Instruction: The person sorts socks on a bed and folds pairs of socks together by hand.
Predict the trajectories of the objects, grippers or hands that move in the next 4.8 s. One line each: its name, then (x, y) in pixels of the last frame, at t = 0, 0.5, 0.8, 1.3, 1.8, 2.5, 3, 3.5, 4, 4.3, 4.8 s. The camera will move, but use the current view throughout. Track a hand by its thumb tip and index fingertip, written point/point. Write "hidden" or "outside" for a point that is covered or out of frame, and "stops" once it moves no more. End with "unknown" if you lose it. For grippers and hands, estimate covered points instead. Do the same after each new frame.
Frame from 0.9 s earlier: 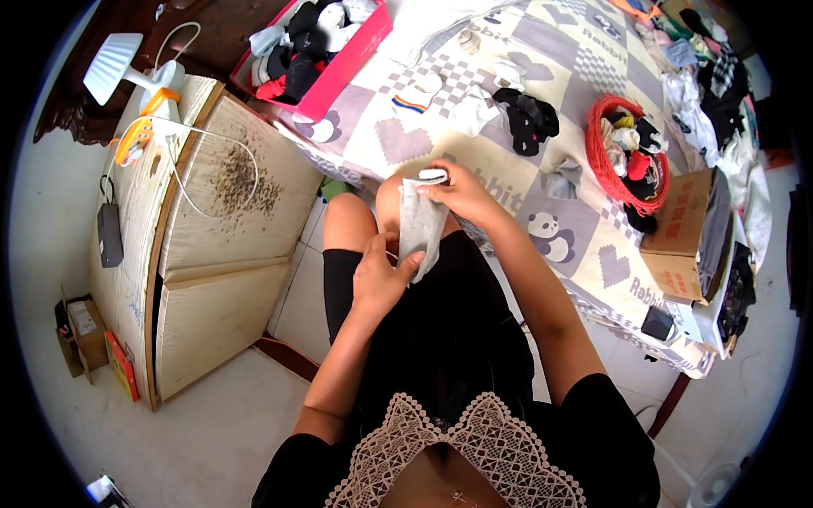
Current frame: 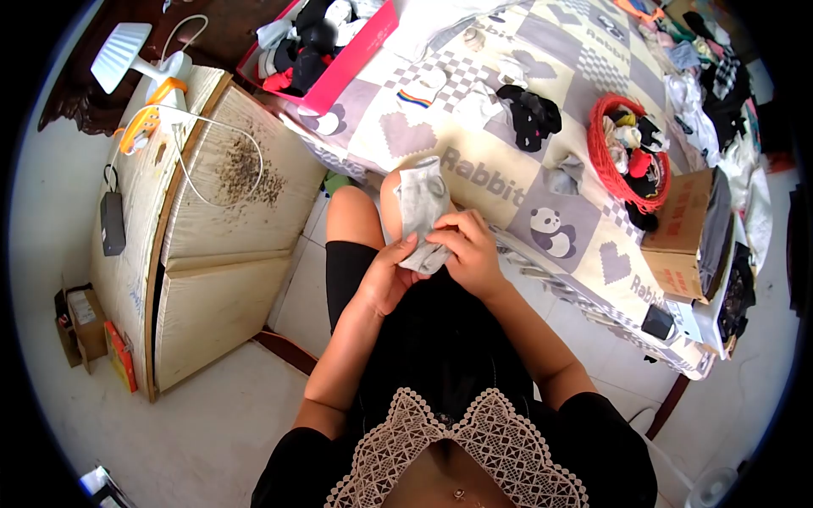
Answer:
pair of light gray socks: (423, 213) (405, 205) (417, 210) (418, 215) (423, 224) (426, 223) (444, 231) (438, 240) (453, 238) (454, 255) (471, 227)
left hand: (411, 234)/(426, 239) (395, 205)/(415, 194) (420, 219)/(430, 205) (409, 218)/(426, 215) (427, 244)/(436, 232) (423, 233)/(434, 228) (449, 250)/(448, 227) (434, 253)/(435, 228) (441, 257)/(442, 220) (447, 266)/(452, 244) (467, 237)/(465, 231)
right hand: (449, 245)/(434, 238) (439, 269)/(436, 262) (431, 272)/(431, 253) (441, 259)/(437, 242) (442, 265)/(436, 254) (445, 261)/(443, 246) (448, 245)/(455, 237) (458, 251)/(458, 239) (459, 259)/(461, 233) (458, 267)/(455, 242) (470, 234)/(486, 227)

